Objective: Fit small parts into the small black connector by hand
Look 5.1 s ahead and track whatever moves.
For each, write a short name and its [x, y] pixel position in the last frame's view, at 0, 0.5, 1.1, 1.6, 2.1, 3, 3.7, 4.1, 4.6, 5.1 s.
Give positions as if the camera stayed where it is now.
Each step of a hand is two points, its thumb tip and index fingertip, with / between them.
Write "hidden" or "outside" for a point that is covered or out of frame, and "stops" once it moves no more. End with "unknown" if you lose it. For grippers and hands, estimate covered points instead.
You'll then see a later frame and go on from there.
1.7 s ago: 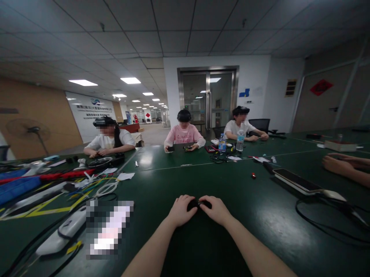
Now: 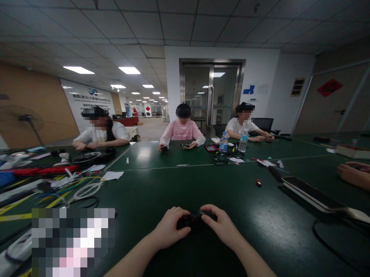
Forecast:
small gray insert part: [199, 214] [214, 199] [218, 198] [218, 199] [202, 210] hidden hidden hidden hidden hidden
left hand: [189, 230]/[191, 217] [189, 229]/[192, 214] [189, 231]/[192, 217] [189, 232]/[192, 217] [189, 233]/[192, 217] [190, 232]/[192, 217] [189, 232]/[192, 216] [189, 230]/[192, 216] [191, 231]/[192, 209] [191, 233]/[193, 216]
right hand: [203, 216]/[200, 210] [216, 201]/[214, 195] [221, 198]/[218, 193] [221, 199]/[218, 194] [204, 213]/[200, 206] [199, 225]/[193, 220] [198, 227]/[193, 221] [201, 228]/[195, 211] [200, 223]/[197, 210] [199, 225]/[193, 218]

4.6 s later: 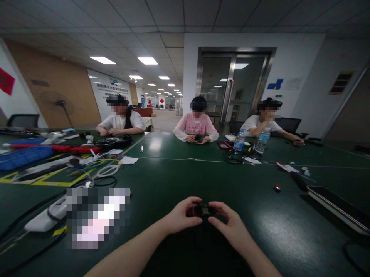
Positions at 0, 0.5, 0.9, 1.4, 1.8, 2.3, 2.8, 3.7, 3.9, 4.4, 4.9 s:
left hand: [200, 224]/[203, 203] [201, 226]/[202, 210] [201, 228]/[205, 212] [203, 228]/[206, 213] [203, 227]/[205, 212] [201, 226]/[202, 209] stops
right hand: [210, 218]/[207, 205] [209, 220]/[203, 211] [207, 221]/[202, 211] [205, 221]/[201, 216] [206, 220]/[202, 213] [206, 221]/[202, 213] [206, 220]/[202, 211] [206, 219]/[202, 211] [206, 219]/[202, 211] [206, 219]/[202, 211] [208, 214]/[205, 207]

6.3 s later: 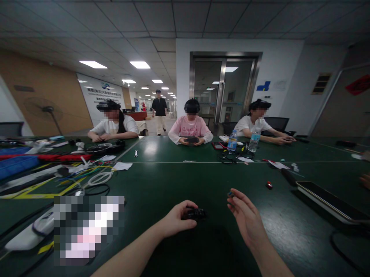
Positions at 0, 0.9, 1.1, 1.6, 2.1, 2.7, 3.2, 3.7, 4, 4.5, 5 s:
small gray insert part: [230, 195] [223, 197] [213, 202] hidden hidden [205, 209] hidden hidden hidden hidden hidden
right hand: [232, 197]/[232, 191] [225, 199]/[224, 194] [215, 205]/[213, 198] [201, 223]/[197, 216] [202, 219]/[198, 212] [207, 212]/[204, 204] [203, 223]/[198, 215] [206, 221]/[201, 206] [204, 223]/[198, 215] [204, 225]/[198, 216] [207, 222]/[202, 208]

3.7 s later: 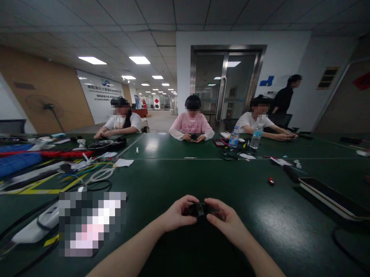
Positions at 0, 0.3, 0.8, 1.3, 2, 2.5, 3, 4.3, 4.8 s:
right hand: [208, 216]/[203, 202] [205, 219]/[199, 211] [205, 220]/[199, 211] [208, 217]/[203, 204] [207, 220]/[202, 206] [205, 217]/[201, 210] [205, 218]/[200, 210] [205, 217]/[200, 210] [208, 211]/[204, 203]

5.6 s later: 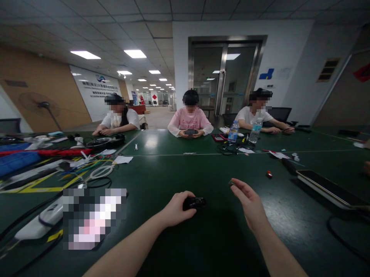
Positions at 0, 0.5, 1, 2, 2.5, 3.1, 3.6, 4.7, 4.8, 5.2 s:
small gray insert part: [231, 182] [237, 183] [236, 184] [205, 200] hidden hidden hidden hidden hidden hidden
left hand: [194, 212]/[195, 200] [192, 211]/[195, 198] [193, 214]/[196, 199] [195, 216]/[198, 202] [195, 215]/[198, 202] [195, 213]/[197, 200] [199, 213]/[200, 194] [199, 216]/[200, 199] stops
right hand: [231, 186]/[231, 179] [240, 183]/[238, 179] [238, 184]/[237, 180] [207, 204]/[204, 196] [205, 211]/[200, 206] [206, 214]/[201, 199] [207, 207]/[203, 195] [202, 213]/[197, 209] [202, 212]/[197, 209] [202, 211]/[199, 206]

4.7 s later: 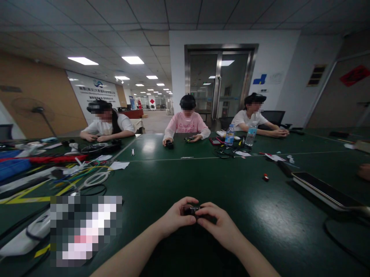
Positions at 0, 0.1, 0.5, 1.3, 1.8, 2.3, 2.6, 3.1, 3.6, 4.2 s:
small gray insert part: hidden hidden hidden [199, 212] [213, 196] [229, 189] [235, 187] [231, 190] [201, 207] [198, 212]
right hand: [199, 220]/[194, 216] [199, 219]/[194, 215] [200, 218]/[196, 212] [200, 216]/[197, 211] [215, 200]/[213, 194] [232, 190]/[231, 185] [238, 188]/[236, 183] [233, 190]/[231, 184] [202, 212]/[199, 205] [202, 217]/[197, 211]

